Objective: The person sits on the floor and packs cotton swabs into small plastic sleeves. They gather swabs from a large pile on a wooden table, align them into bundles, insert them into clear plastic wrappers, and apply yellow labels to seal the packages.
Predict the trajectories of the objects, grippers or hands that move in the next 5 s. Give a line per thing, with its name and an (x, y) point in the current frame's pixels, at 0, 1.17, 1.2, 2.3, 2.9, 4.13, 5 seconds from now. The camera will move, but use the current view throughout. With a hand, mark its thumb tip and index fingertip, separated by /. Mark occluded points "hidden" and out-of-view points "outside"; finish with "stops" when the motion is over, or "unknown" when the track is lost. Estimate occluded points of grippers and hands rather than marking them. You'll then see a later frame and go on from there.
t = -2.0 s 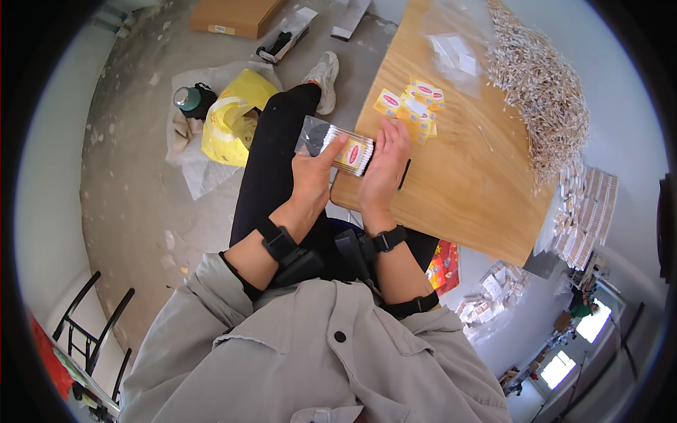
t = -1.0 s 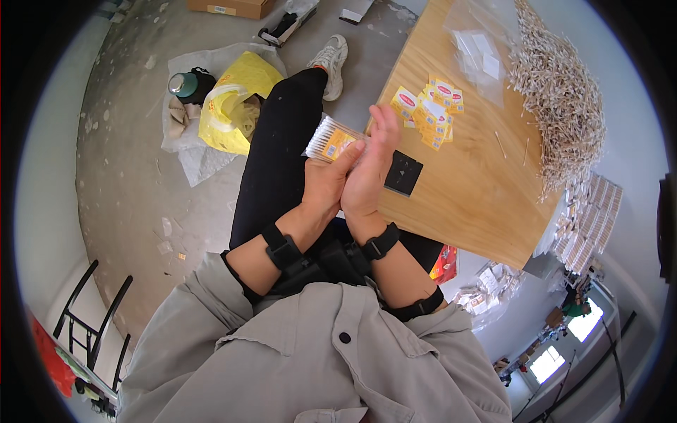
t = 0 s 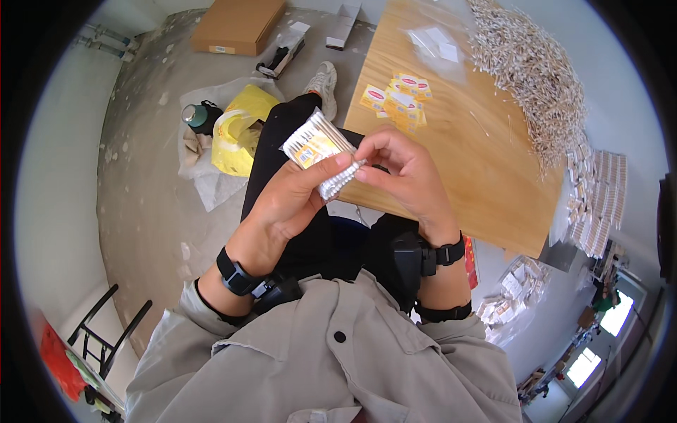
clear packet of cotton swabs with yellow label: (320, 154) (377, 175) (377, 175) (364, 162) (360, 158) (412, 183) (408, 187)
left hand: (341, 155)/(350, 149) (397, 179)/(402, 172) (396, 179)/(402, 172) (385, 160)/(386, 153) (375, 149)/(381, 143) (400, 183)/(401, 174) (401, 184)/(401, 180)
right hand: (356, 173)/(358, 155) (407, 194)/(417, 190) (407, 194)/(416, 191) (407, 180)/(413, 173) (384, 194)/(390, 189) (423, 188)/(429, 180) (413, 187)/(416, 183)

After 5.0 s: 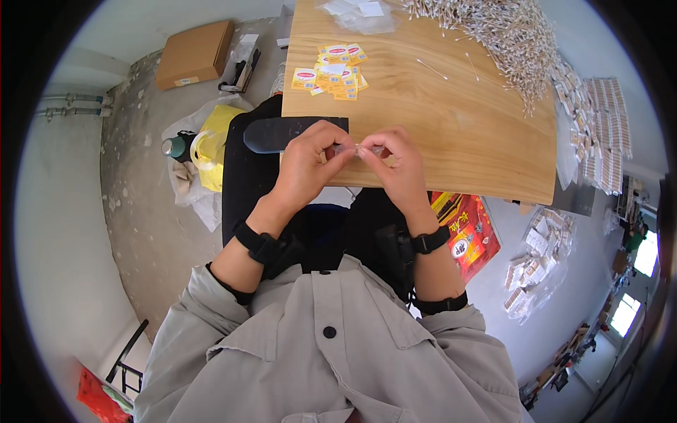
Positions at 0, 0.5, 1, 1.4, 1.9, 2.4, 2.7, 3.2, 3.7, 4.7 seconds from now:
clear packet of cotton swabs with yellow label: (358, 152) (350, 157) (347, 158) (343, 152) (342, 154) (348, 151) (345, 151) (348, 149) (352, 151) (362, 214)
left hand: (348, 152)/(346, 147) (341, 145)/(342, 150) (333, 150)/(344, 151) (340, 162)/(336, 151) (336, 147)/(335, 146) (343, 163)/(345, 146) (344, 159)/(344, 144) (332, 142)/(339, 130) (344, 160)/(345, 147) (387, 237)/(378, 221)
right hand: (363, 151)/(365, 146) (361, 144)/(351, 148) (365, 141)/(350, 149) (364, 138)/(350, 143) (357, 135)/(346, 143) (372, 138)/(362, 137) (356, 159)/(354, 146) (355, 157)/(354, 145) (356, 157)/(356, 146) (379, 205)/(358, 169)

